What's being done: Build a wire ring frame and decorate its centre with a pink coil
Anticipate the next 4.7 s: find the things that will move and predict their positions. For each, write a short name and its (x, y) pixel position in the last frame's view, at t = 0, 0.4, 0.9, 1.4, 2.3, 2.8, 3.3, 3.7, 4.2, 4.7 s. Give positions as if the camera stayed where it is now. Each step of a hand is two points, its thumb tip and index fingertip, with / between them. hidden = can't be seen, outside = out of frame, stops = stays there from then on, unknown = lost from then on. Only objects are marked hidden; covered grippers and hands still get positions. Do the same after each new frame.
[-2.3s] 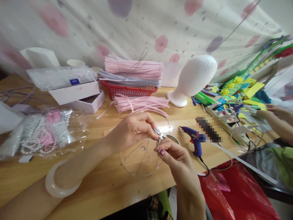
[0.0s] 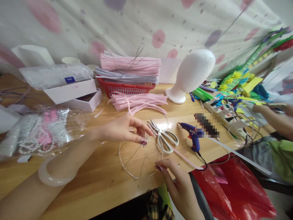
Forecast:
wire ring frame with spokes: (143, 149) (147, 137) (144, 129) (145, 126) (147, 126) (145, 127) (143, 128) (143, 127) (142, 126) (139, 134)
left hand: (146, 143)/(153, 137) (144, 129)/(148, 119) (138, 114)/(135, 106) (136, 111)/(133, 101) (136, 115)/(138, 105) (138, 124)/(141, 107) (139, 134)/(145, 110) (144, 129)/(141, 112) (145, 108)/(139, 109) (130, 124)/(143, 115)
right hand: (160, 167)/(156, 167) (170, 154)/(169, 159) (173, 141)/(170, 149) (170, 141)/(167, 143) (169, 140)/(167, 136) (169, 140)/(167, 136) (168, 140)/(166, 136) (167, 140)/(165, 137) (166, 140)/(163, 136) (164, 139)/(161, 136)

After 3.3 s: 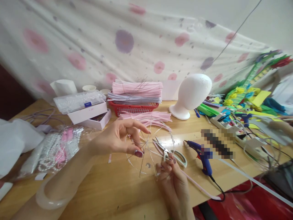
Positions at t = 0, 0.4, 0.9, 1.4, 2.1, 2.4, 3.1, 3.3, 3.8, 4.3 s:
wire ring frame with spokes: (148, 148) (148, 147) (147, 147) (144, 154) (145, 156) (144, 156) (144, 156) (146, 149) (144, 139) (142, 145)
left hand: (144, 155)/(149, 133) (148, 151)/(146, 134) (149, 132)/(144, 131) (136, 146)/(147, 138) (138, 158)/(146, 143) (135, 157)/(144, 144) (127, 150)/(134, 140) (136, 129)/(141, 125) (117, 109)/(119, 108) (133, 117)/(135, 115)
right hand: (173, 161)/(171, 156) (173, 162)/(171, 157) (171, 161)/(169, 157) (169, 160)/(167, 156) (168, 162)/(165, 157) (168, 162)/(165, 157) (171, 161)/(168, 160) (172, 156)/(171, 154) (172, 152)/(176, 149) (167, 153)/(170, 150)

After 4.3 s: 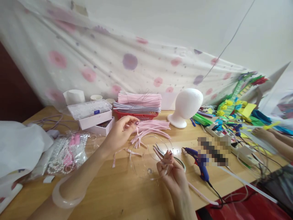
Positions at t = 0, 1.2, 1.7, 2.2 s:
wire ring frame with spokes: (146, 148) (145, 157) (144, 154) (145, 153)
left hand: (139, 123)/(140, 122) (148, 150)/(155, 142) (148, 148)/(154, 140) (146, 149)/(151, 141)
right hand: (168, 156)/(170, 154) (154, 147)/(148, 151) unknown

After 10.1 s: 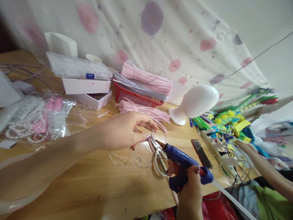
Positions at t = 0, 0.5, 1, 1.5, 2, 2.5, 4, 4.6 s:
blue hot glue gun: (183, 164) (184, 164) (184, 168) (183, 167) (183, 165) hidden (176, 149) (175, 147)
right hand: (189, 163)/(168, 175) (184, 163)/(171, 178) (181, 166)/(170, 173) (180, 168)/(175, 173) (184, 164)/(175, 168) unknown

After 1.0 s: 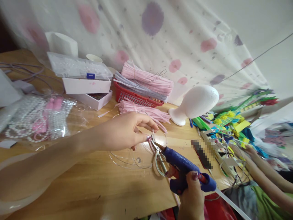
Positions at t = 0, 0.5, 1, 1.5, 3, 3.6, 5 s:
blue hot glue gun: (184, 168) (184, 168) (183, 165) hidden (176, 149) (175, 147) (182, 180)
right hand: (182, 167)/(170, 174) (180, 168)/(175, 173) (185, 164)/(176, 168) unknown

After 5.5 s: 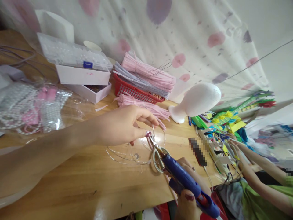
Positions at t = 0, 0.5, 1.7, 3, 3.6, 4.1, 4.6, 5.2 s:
blue hot glue gun: (189, 170) (194, 164) (184, 154) stops
white-handled scissors: (157, 153) (157, 153) (169, 152) (158, 147) (156, 144) (154, 142) (152, 140) (153, 140)
left hand: (149, 133)/(161, 130) (150, 134)/(156, 127) (146, 133)/(152, 127) (152, 131)/(164, 129) (152, 131)/(167, 129) (155, 130)/(168, 127) (152, 130)/(167, 127) (151, 129)/(168, 119)

